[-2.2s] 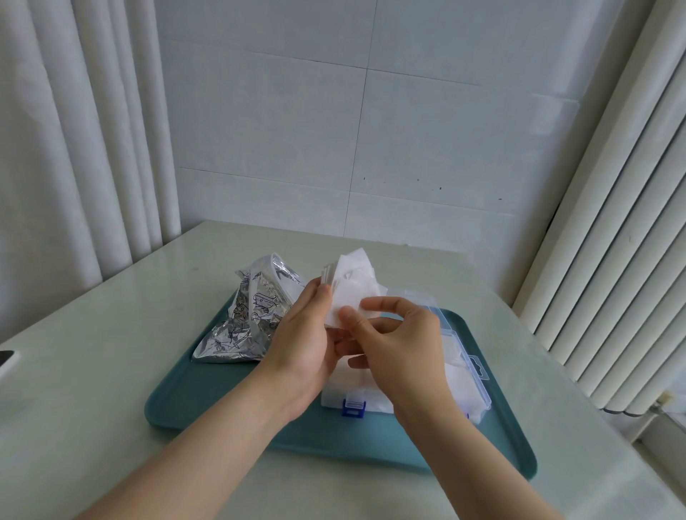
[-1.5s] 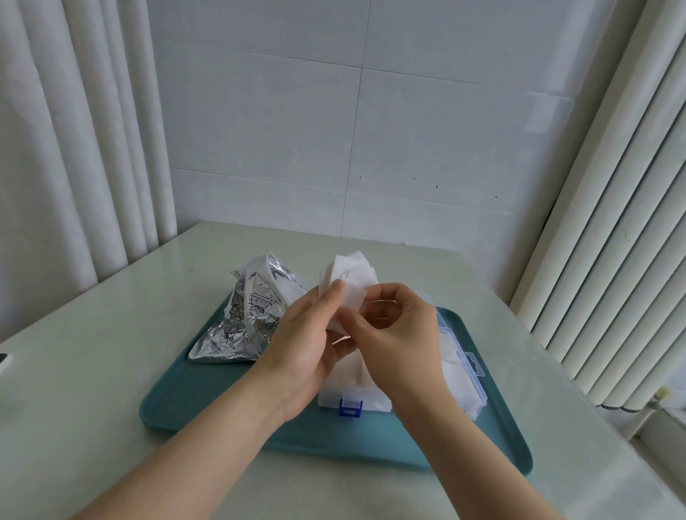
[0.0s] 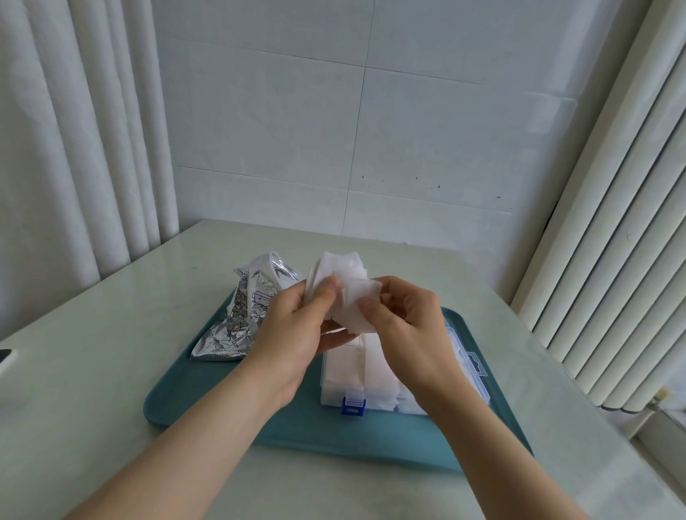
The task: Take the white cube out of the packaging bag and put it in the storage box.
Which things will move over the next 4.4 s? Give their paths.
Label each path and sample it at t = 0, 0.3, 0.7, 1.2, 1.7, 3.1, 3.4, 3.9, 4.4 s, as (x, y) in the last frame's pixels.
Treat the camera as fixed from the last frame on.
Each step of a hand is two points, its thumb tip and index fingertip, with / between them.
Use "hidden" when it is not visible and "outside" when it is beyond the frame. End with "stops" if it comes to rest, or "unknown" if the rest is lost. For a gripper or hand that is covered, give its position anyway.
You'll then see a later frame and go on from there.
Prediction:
stack of white square pads: (342, 287) (347, 294) (341, 291) (345, 297) (348, 298) (346, 291) (346, 285) (356, 296) (351, 297)
left hand: (332, 280)/(347, 288) (340, 285)/(354, 294) (327, 283)/(344, 293) (333, 285)/(348, 292) (334, 284)/(354, 298) (344, 304)/(356, 287) (334, 298)/(353, 302) (337, 277)/(370, 297) (358, 289)/(376, 293)
right hand: (368, 300)/(355, 298) (366, 301)/(367, 274) (375, 299)/(379, 292) (370, 302)/(369, 285) (364, 310)/(361, 280) (374, 307)/(373, 290) (389, 309)/(385, 304) (374, 292)/(375, 271) (335, 330)/(351, 263)

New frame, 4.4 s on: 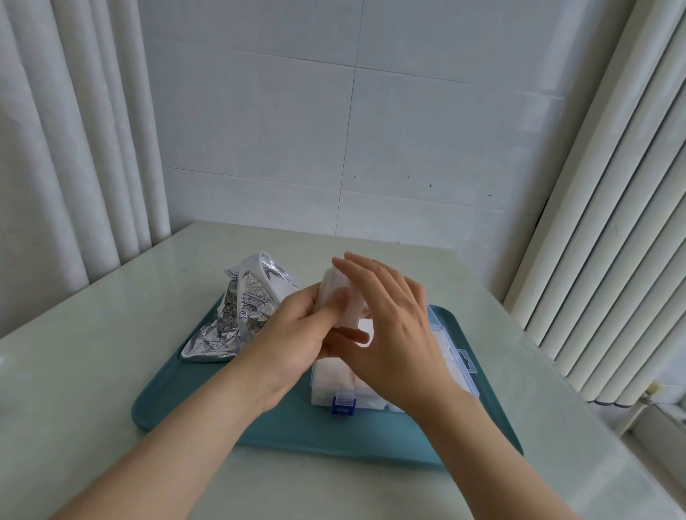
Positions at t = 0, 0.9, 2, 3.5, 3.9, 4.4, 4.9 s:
stack of white square pads: (340, 297) (338, 301) (326, 299) (341, 305) (345, 308) (341, 312) (342, 313)
left hand: (346, 288)/(365, 293) (342, 295)/(359, 303) (329, 290)/(349, 294) (328, 280)/(364, 301) (337, 284)/(369, 310) stops
right hand: (324, 330)/(339, 263) (378, 285)/(362, 286) (398, 273)/(387, 261) (345, 307)/(346, 276) (352, 311)/(355, 284) (362, 311)/(367, 303) (361, 320)/(368, 315)

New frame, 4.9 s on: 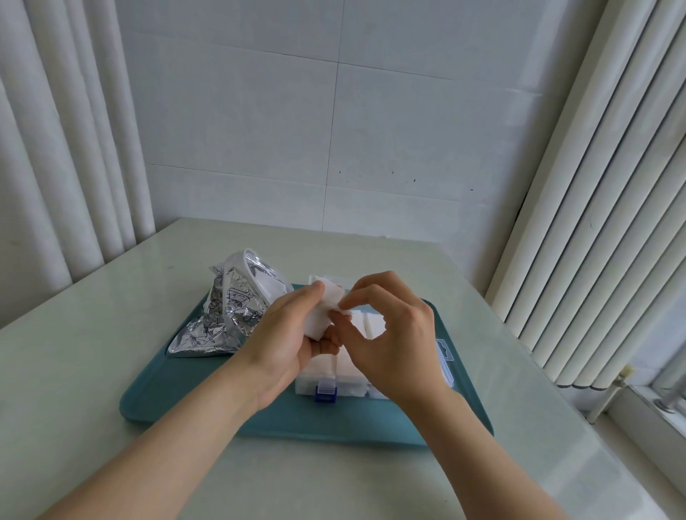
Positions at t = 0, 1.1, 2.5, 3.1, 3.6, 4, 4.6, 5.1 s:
stack of white square pads: (324, 307) (385, 343) (374, 321) (350, 306) (341, 306) (319, 298) (319, 303) (323, 314)
thin stack of white square pads: hidden hidden hidden hidden hidden (376, 287) (381, 317) (378, 327)
left hand: (322, 282)/(350, 301) (387, 357)/(388, 345) (368, 322)/(384, 324) (338, 284)/(369, 311) (329, 284)/(363, 297) (307, 282)/(334, 290) (312, 291)/(315, 273) (310, 306)/(315, 290)
right hand: (342, 312)/(348, 308) (421, 320)/(407, 313) (414, 301)/(388, 286) (337, 337)/(349, 273) (337, 326)/(350, 284) (383, 278)/(380, 266) (386, 312)/(378, 295) (385, 308)/(371, 301)

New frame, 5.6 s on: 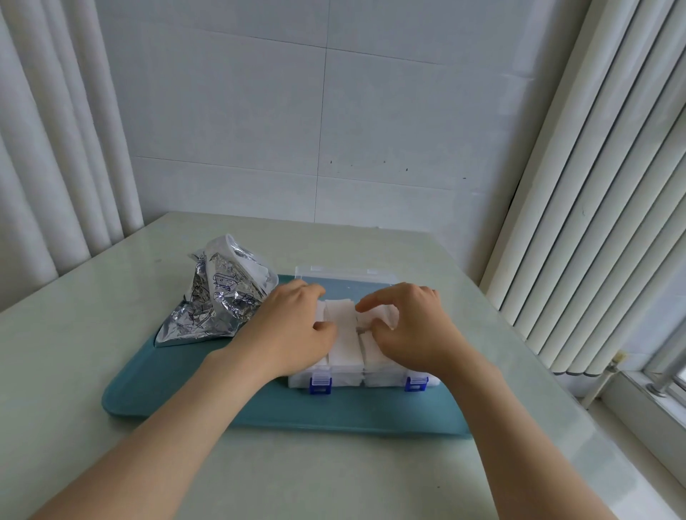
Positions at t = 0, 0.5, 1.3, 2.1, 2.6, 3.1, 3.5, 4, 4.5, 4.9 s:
left hand: (322, 317)/(320, 291) (316, 314)/(319, 307) (400, 366)/(391, 335) (394, 362)/(392, 340) (394, 361)/(391, 342) (397, 361)/(394, 339) (290, 273)/(282, 255) (239, 281)/(209, 240) (228, 273)/(218, 257) (213, 279)/(229, 258)
right hand: (380, 321)/(355, 308) (414, 307)/(393, 303) (404, 332)/(393, 295) (417, 313)/(403, 298) (409, 305)/(397, 302) (409, 312)/(407, 322) (388, 302)/(373, 295) (296, 290)/(278, 278) (282, 298)/(273, 298) (282, 297)/(275, 292)

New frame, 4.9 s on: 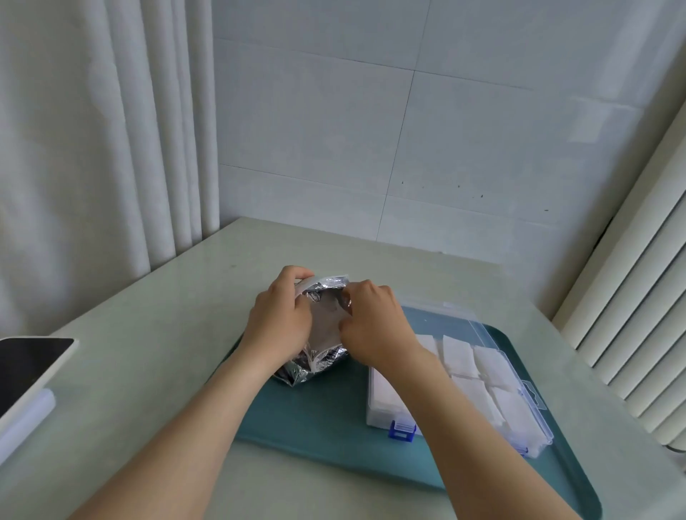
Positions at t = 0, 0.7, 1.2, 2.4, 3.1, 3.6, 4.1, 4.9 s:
silver foil packaging bag: (315, 331) (314, 327) (317, 329) (321, 330) (302, 329) stops
loose bunch of white square pads: (326, 322) (328, 319) (341, 308) (379, 274) (423, 303) (401, 297) (409, 300) (407, 299)
left hand: (295, 296)/(311, 277) (305, 284)/(314, 280) (307, 295)/(302, 262) (361, 325)/(347, 302) (433, 321)/(420, 294) (394, 302)/(397, 295) (389, 292)/(413, 293) (401, 320)/(414, 299)
right hand: (360, 323)/(355, 317) (341, 316)/(323, 306) (353, 287)/(347, 278) (395, 266)/(395, 276) (435, 304)/(425, 298) (451, 306)/(441, 295) (432, 312)/(435, 308) (459, 303)/(452, 304)

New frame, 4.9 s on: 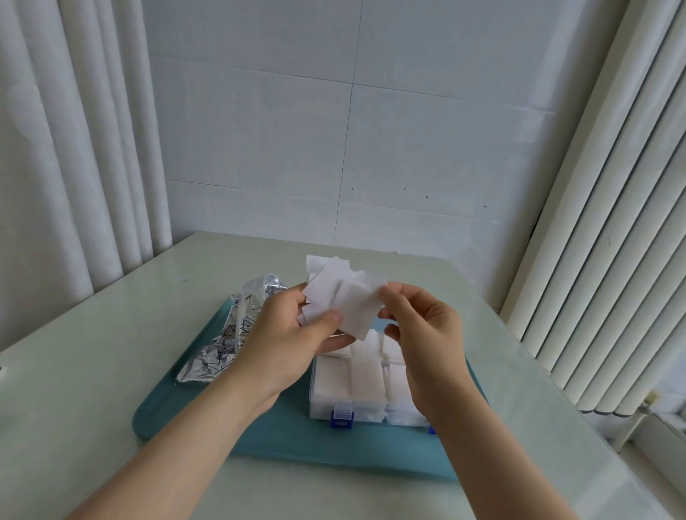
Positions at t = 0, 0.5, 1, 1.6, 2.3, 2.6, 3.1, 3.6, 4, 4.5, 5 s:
loose bunch of white square pads: (338, 296) (334, 296) (337, 300) (326, 295) (332, 295) (326, 290) (316, 284) (335, 292) (336, 296) (309, 282) (309, 289)
thin stack of white square pads: hidden hidden hidden hidden hidden hidden hidden hidden hidden (360, 313) (333, 368)
left hand: (335, 316)/(345, 295) (330, 322)/(346, 299) (333, 307)/(343, 299) (319, 301)/(332, 288) (336, 306)/(340, 290) (326, 298)/(329, 284) (315, 294)/(321, 281) (328, 296)/(341, 289) (329, 298)/(342, 292) (301, 282)/(306, 295) (299, 287)/(302, 307)
right hand: (385, 295)/(378, 296) (388, 289)/(380, 284) (370, 301)/(367, 289) (413, 286)/(404, 284) (365, 302)/(370, 297) (355, 325)/(356, 309) (388, 316)/(376, 309) (354, 324)/(369, 291) (341, 326)/(350, 287) (379, 306)/(362, 299) (339, 350)/(336, 343)

